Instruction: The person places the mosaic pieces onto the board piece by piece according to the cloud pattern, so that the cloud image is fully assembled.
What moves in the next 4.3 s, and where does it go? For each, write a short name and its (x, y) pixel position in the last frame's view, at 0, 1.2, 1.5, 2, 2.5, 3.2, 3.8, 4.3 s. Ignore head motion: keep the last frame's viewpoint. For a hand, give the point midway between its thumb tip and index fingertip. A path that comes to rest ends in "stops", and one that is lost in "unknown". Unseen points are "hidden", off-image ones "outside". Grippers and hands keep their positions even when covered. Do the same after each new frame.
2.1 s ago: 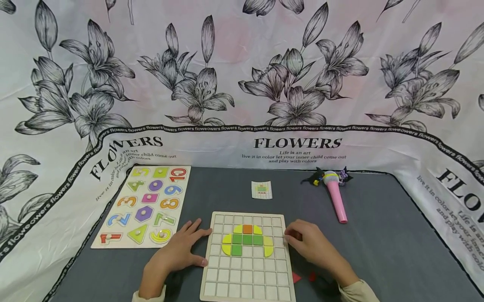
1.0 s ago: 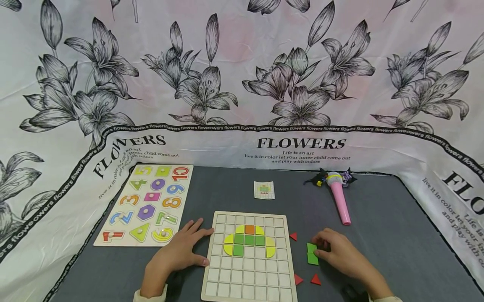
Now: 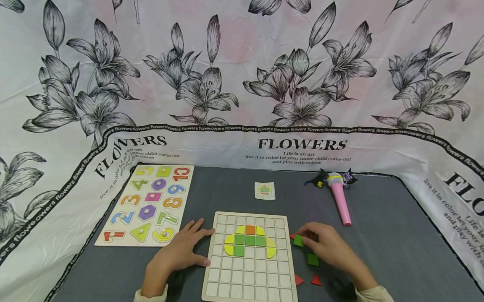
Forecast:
green square tile: (299, 241) (258, 245) (253, 248) (249, 252) stops
right hand: (301, 237) (264, 240) (258, 242) (254, 248) (255, 249) (274, 247) (305, 245) (315, 247)

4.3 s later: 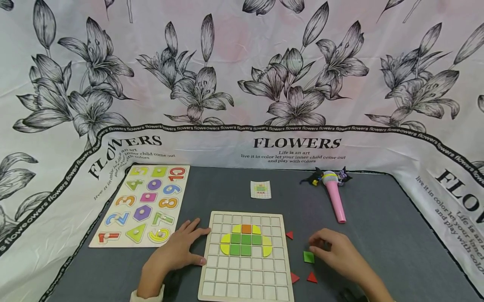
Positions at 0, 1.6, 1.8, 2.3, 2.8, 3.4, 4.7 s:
green square tile: (309, 257) (301, 250) (293, 249) (270, 249) (256, 249) stops
right hand: (311, 245) (304, 247) (296, 245) (275, 246) (261, 246) (260, 247) (291, 234)

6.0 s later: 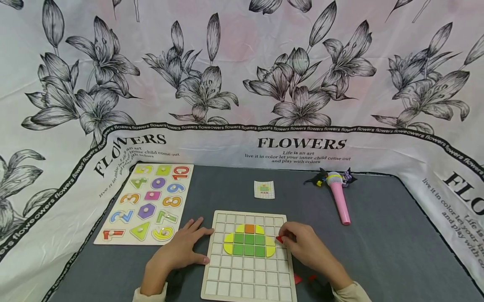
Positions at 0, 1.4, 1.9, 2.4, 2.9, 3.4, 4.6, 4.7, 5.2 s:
red triangle tile: (280, 239) (237, 259) (237, 264) stops
red triangle tile: (298, 279) (298, 279) (298, 279) (298, 279) (298, 279) (298, 279) (297, 279) (297, 276) (291, 263)
right hand: (283, 236) (240, 258) (239, 261) (239, 262) (259, 254) (285, 257) (297, 276) (298, 275) (292, 259)

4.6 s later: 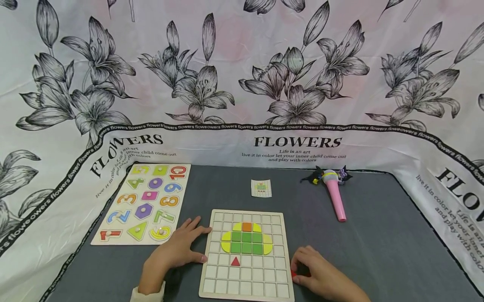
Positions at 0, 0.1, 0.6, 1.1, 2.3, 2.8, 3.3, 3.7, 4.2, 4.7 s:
red triangle tile: (294, 275) (294, 273) (288, 260) (267, 251) (246, 263) stops
right hand: (294, 273) (295, 272) (289, 256) (270, 247) (249, 260) (248, 261) (255, 252) (272, 248) (294, 252) (310, 265)

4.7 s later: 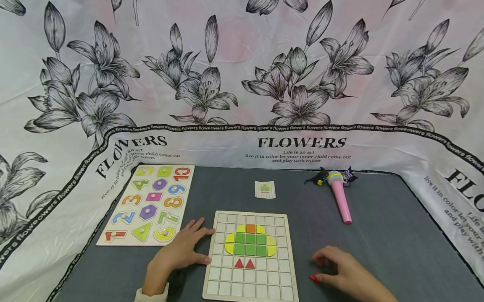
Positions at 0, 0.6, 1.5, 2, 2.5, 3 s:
red triangle tile: (314, 278) (314, 277) (295, 264) (272, 260) (262, 263) (260, 265)
right hand: (314, 268) (318, 276) (299, 259) (276, 257) (265, 259) (264, 260)

